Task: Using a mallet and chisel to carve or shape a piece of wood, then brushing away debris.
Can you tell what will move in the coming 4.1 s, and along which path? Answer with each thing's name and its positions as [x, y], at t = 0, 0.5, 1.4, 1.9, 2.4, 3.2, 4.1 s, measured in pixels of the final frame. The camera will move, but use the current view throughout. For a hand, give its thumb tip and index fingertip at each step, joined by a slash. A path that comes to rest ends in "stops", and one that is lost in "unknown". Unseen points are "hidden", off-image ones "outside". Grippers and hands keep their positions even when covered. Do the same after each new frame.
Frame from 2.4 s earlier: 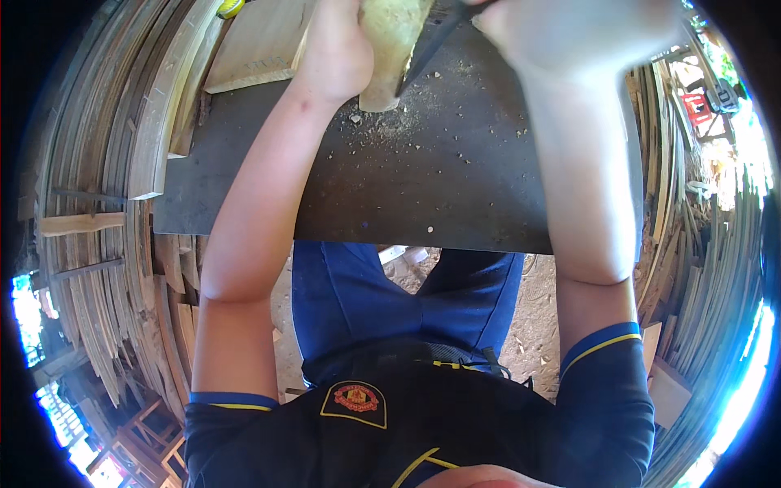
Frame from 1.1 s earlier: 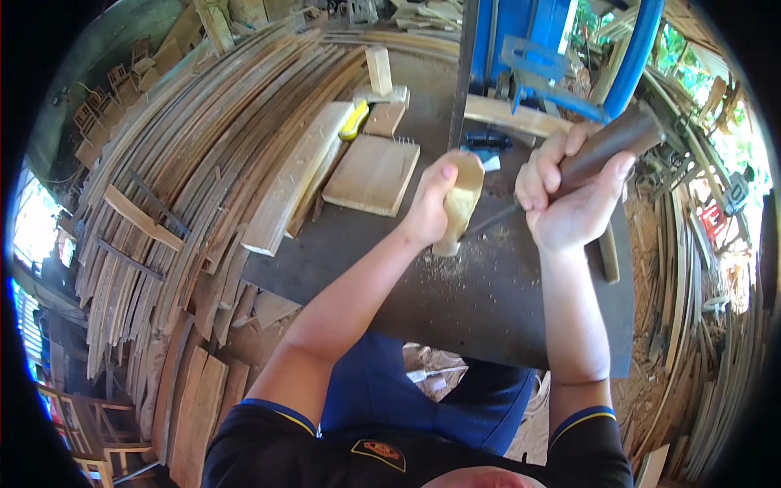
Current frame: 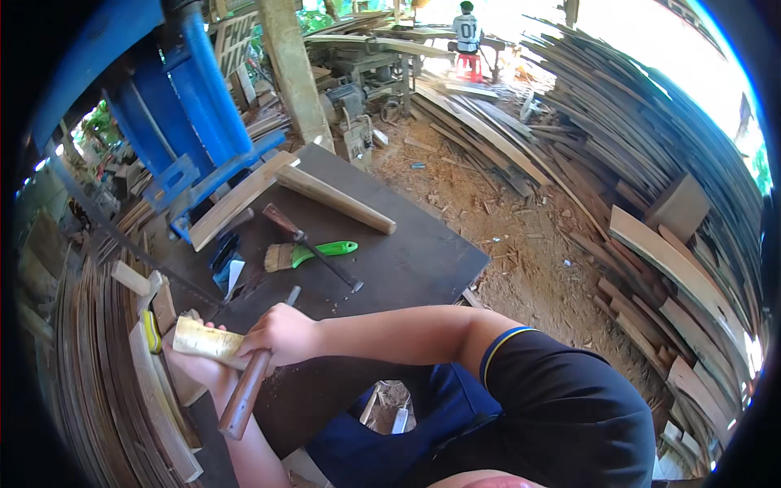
pale yellow carved wood block: [214, 345] [210, 345] [233, 334] [229, 331] [231, 333] [224, 343] [225, 340]
large chisel with thick brown handle: [259, 364] [255, 363] [285, 347] [282, 352] [282, 353] [272, 371] [260, 344]
left hand: [163, 341]/[186, 315] [157, 350]/[178, 321] [172, 340]/[207, 303] [174, 335]/[207, 299] [175, 339]/[208, 303] [163, 350]/[198, 316] [181, 352]/[188, 327]
right hand: [255, 362]/[246, 356] [254, 362]/[249, 355] [268, 340]/[262, 335] [272, 343]/[265, 341] [275, 348]/[273, 342] [268, 366]/[263, 350] [265, 343]/[259, 326]

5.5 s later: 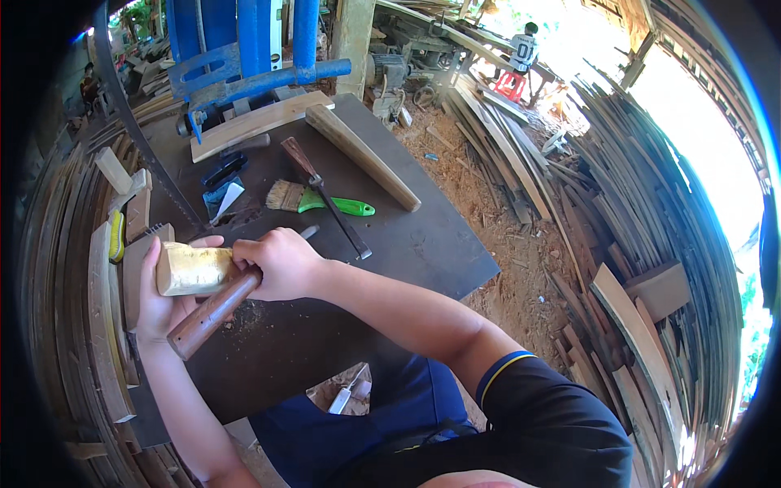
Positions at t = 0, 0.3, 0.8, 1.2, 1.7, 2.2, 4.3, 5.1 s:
pale yellow carved wood block: [201, 270] [194, 292] [237, 282] [217, 243] [221, 279] [238, 266] [242, 306] [232, 262]
large chisel with thick brown handle: [242, 285] [242, 296] [254, 236] [320, 168] [325, 202] [328, 200] [345, 191] [348, 221]
left hand: [145, 234]/[203, 226] [142, 254]/[199, 257] [226, 294]/[233, 238] [218, 239]/[218, 205] [215, 253]/[207, 208] [238, 235]/[238, 201] [219, 247]/[226, 241] [228, 225]/[231, 202]
right hand: [244, 289]/[249, 268] [246, 296]/[244, 276] [257, 234]/[256, 219] [282, 161]/[291, 184] [341, 109]/[339, 190] [306, 125]/[329, 206] [351, 156]/[351, 196] [317, 184]/[312, 225]

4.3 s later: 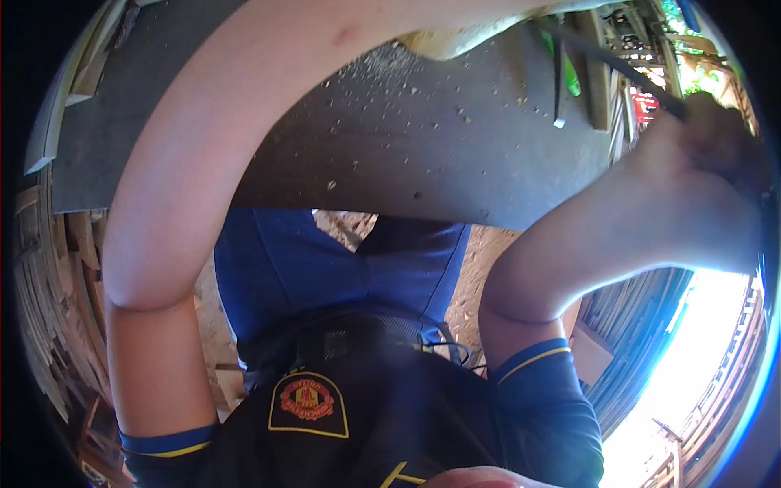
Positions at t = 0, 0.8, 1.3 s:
pale yellow carved wood block: [470, 33] outside outside
large chisel with thick brown handle: [686, 113] [658, 125] [649, 126]
right hand: [724, 125]/[694, 130] [663, 67]/[622, 75] [659, 67]/[637, 81]

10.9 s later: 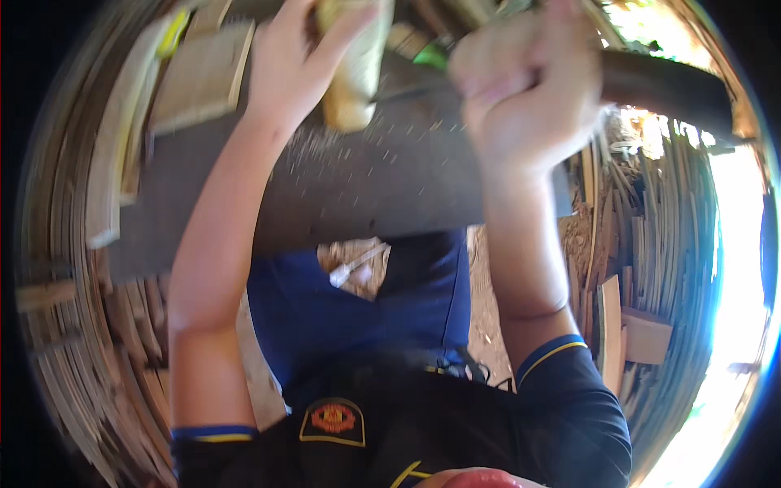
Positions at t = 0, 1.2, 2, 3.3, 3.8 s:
pale yellow carved wood block: [355, 59] [313, 55] [342, 65] [383, 50] [365, 59]
large chisel with thick brown handle: [580, 78] [463, 54] [409, 80] [421, 96] [422, 94]
left hand: [364, 11]/outside [317, 36]/[295, 8] [320, 70]/[326, 28] [343, 69]/[338, 56] [335, 59]/[319, 65]
right hand: [582, 14]/[552, 34] [472, 26]/[431, 40] [359, 68]/[401, 8] [368, 68]/[408, 12] [364, 71]/[407, 9]

